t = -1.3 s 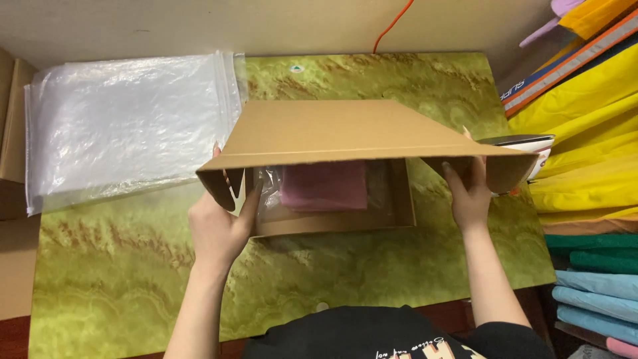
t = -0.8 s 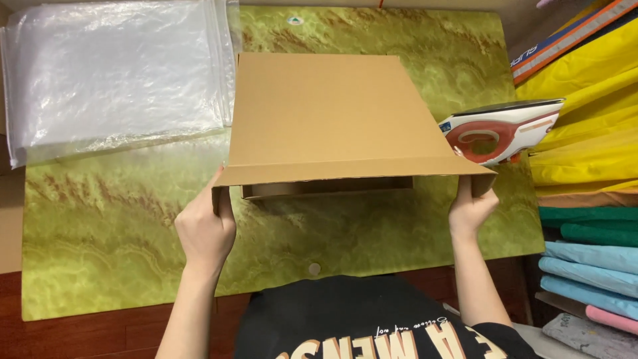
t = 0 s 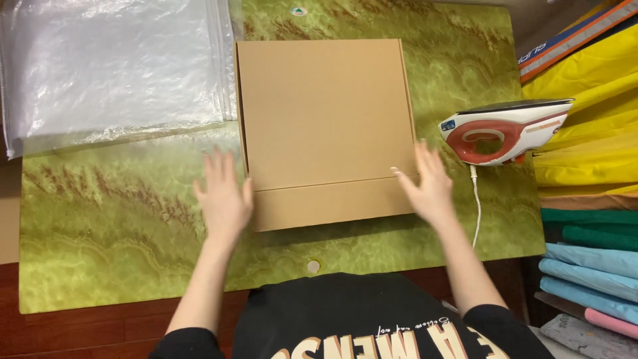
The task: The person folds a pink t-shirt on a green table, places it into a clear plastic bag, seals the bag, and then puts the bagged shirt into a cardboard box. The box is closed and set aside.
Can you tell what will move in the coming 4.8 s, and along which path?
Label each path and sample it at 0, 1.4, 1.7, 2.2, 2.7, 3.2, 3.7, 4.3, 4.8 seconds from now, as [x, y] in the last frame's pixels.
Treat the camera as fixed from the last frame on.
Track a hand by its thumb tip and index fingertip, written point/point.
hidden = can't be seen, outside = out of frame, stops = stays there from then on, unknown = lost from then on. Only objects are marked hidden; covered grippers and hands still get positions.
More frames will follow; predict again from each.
brown cardboard mailer box: [326, 132] [326, 131] [334, 135] [369, 110] [362, 55] [360, 42] [359, 42] [357, 45] [350, 44]
left hand: [250, 181]/[231, 150] [262, 176]/[237, 157] [258, 172]/[235, 151] [171, 68]/[201, 52] outside/[222, 10] outside/[220, 6] outside/[219, 9] outside outside
right hand: [395, 173]/[413, 143] [390, 163]/[420, 148] [406, 165]/[416, 149] [588, 66]/[518, 58] [506, 1]/[503, 38] outside/[501, 23] outside/[499, 19] outside outside

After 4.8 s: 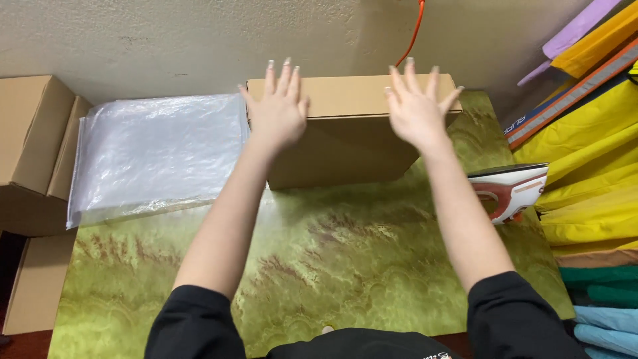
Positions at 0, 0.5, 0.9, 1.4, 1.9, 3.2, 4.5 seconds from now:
brown cardboard mailer box: [347, 130] [346, 129] [348, 130] [354, 160] [337, 192] [341, 196] outside
left hand: [305, 94]/[297, 70] [271, 95]/[257, 68] [331, 97]/[315, 70] [272, 152]/[247, 120] [293, 254]/[261, 227] [283, 219]/[259, 210] outside
right hand: [390, 87]/[392, 67] [410, 85]/[426, 67] [352, 94]/[367, 68] [423, 149]/[449, 128] [395, 249]/[424, 209] [395, 207]/[403, 199] [305, 307]/[301, 287]

